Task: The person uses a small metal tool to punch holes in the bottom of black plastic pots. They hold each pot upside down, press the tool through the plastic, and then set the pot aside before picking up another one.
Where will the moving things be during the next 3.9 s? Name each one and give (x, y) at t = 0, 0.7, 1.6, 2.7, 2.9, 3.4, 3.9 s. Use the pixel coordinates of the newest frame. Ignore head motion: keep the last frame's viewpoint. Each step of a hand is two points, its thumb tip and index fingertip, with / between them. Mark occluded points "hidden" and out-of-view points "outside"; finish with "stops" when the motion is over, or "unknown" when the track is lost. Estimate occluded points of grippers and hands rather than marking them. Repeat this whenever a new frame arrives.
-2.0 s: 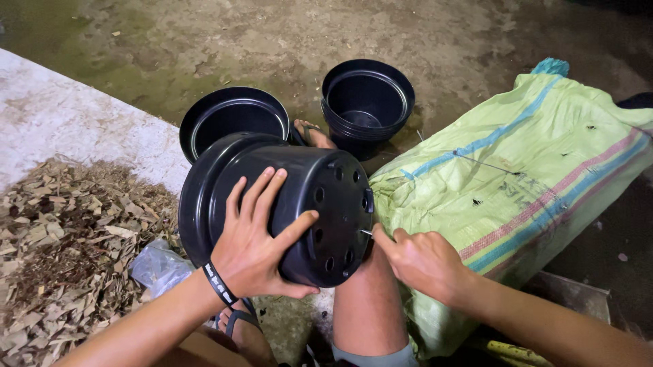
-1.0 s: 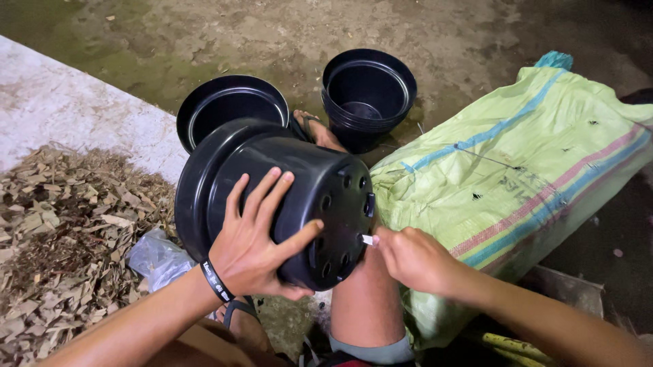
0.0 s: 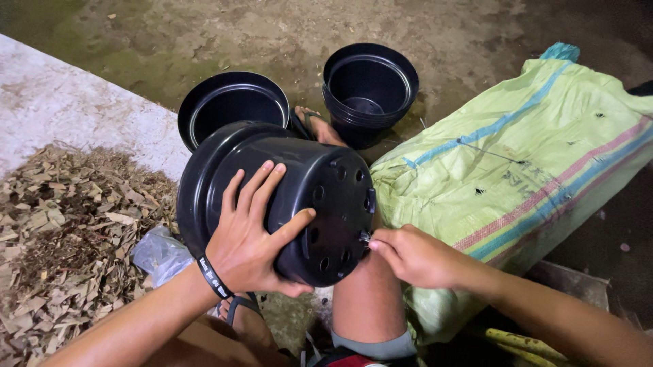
small metal blade tool: (367, 239) (369, 236) (383, 226) (372, 236) (373, 239) (373, 233) (379, 237)
left hand: (310, 291)/(311, 211) (317, 287)/(319, 214) (303, 279)/(287, 179) (317, 290)/(312, 207) (313, 291)/(312, 216) (312, 289)/(307, 204) (318, 291)/(317, 218)
right hand: (375, 245)/(381, 252) (376, 245)/(386, 246) (391, 237)/(388, 226) (380, 247)/(391, 236) (381, 243)/(381, 250) (383, 244)/(388, 240) (383, 229)/(382, 253)

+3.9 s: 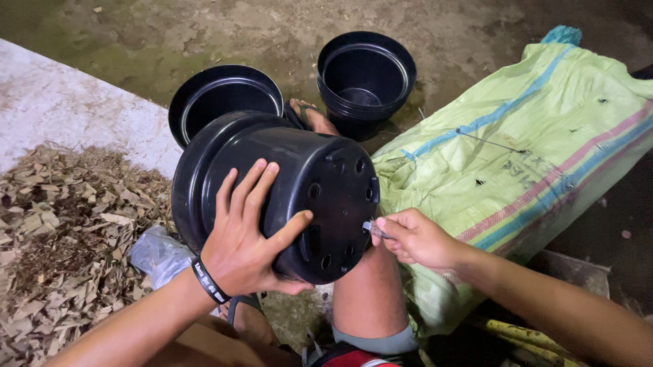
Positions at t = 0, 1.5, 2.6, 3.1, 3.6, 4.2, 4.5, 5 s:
small metal blade tool: (375, 230) (194, 116) (343, 95) (355, 94) (354, 89) (348, 98) (345, 100) (344, 103)
black plastic pot: (278, 200) (228, 46) (227, 114) stops
black plastic pot: (366, 73) (366, 73) (359, 72) (365, 77) (370, 78) (376, 86) (374, 83) (370, 86)
left hand: (312, 286)/(310, 212) (166, 142)/(142, 141) (156, 137)/(156, 133) (157, 137)/(163, 136) (168, 139)/(170, 136) (176, 140)/(172, 133) (177, 142)/(173, 135) (178, 142)/(177, 136)
right hand: (379, 222)/(378, 246) (228, 115)/(219, 108) (344, 102)/(348, 105) (349, 103)/(356, 105) (352, 98)/(357, 100) (348, 102)/(356, 103) (344, 101)/(352, 105) (343, 105)/(349, 109)

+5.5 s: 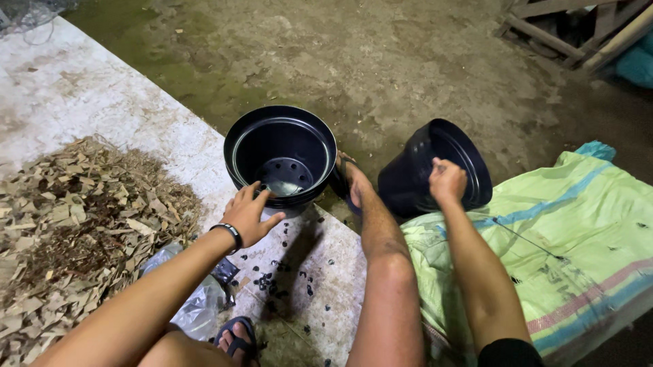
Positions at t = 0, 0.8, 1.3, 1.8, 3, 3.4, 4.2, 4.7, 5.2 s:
small metal blade tool: (436, 163) (434, 172) (421, 174) (412, 178) (523, 224) (478, 222) (437, 274) (426, 269) (425, 255)
black plastic pot: (449, 166) (443, 172) (439, 171) (439, 170) (467, 151) (395, 261) (369, 287) stops
stack of black plastic pots: (431, 171) (429, 176) (427, 174) (428, 173) (480, 203) stops
left hand: (284, 217)/(270, 191) (415, 175)/(401, 155) (416, 167)/(398, 148) (408, 169)/(393, 153) (433, 213)/(411, 96) (366, 323)/(387, 229) (334, 356)/(365, 253) (336, 355)/(366, 251) (343, 349)/(373, 251)
right hand: (435, 161)/(438, 169) (426, 167)/(426, 174) (419, 168)/(418, 179) (413, 171)/(414, 182) (505, 211)/(485, 210) (473, 238)/(472, 234) (458, 293)/(457, 279) (458, 283)/(441, 259) (430, 265)/(441, 257)

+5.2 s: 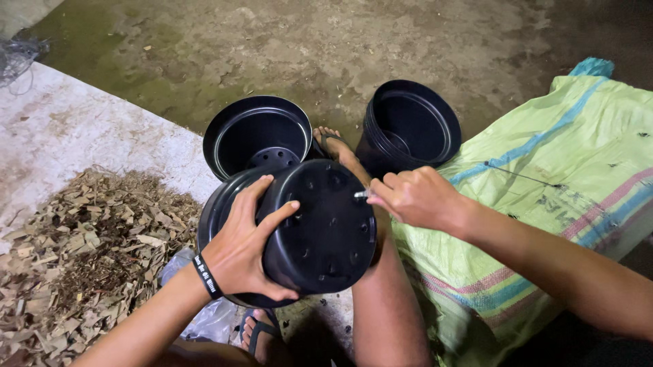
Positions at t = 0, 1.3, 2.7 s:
small metal blade tool: (363, 195) (368, 199) (387, 206)
left hand: (291, 295)/(295, 198) (299, 304)/(317, 216) (307, 300)/(322, 230)
right hand: (369, 203)/(380, 193) (397, 212)/(387, 189) (382, 209)/(382, 206)

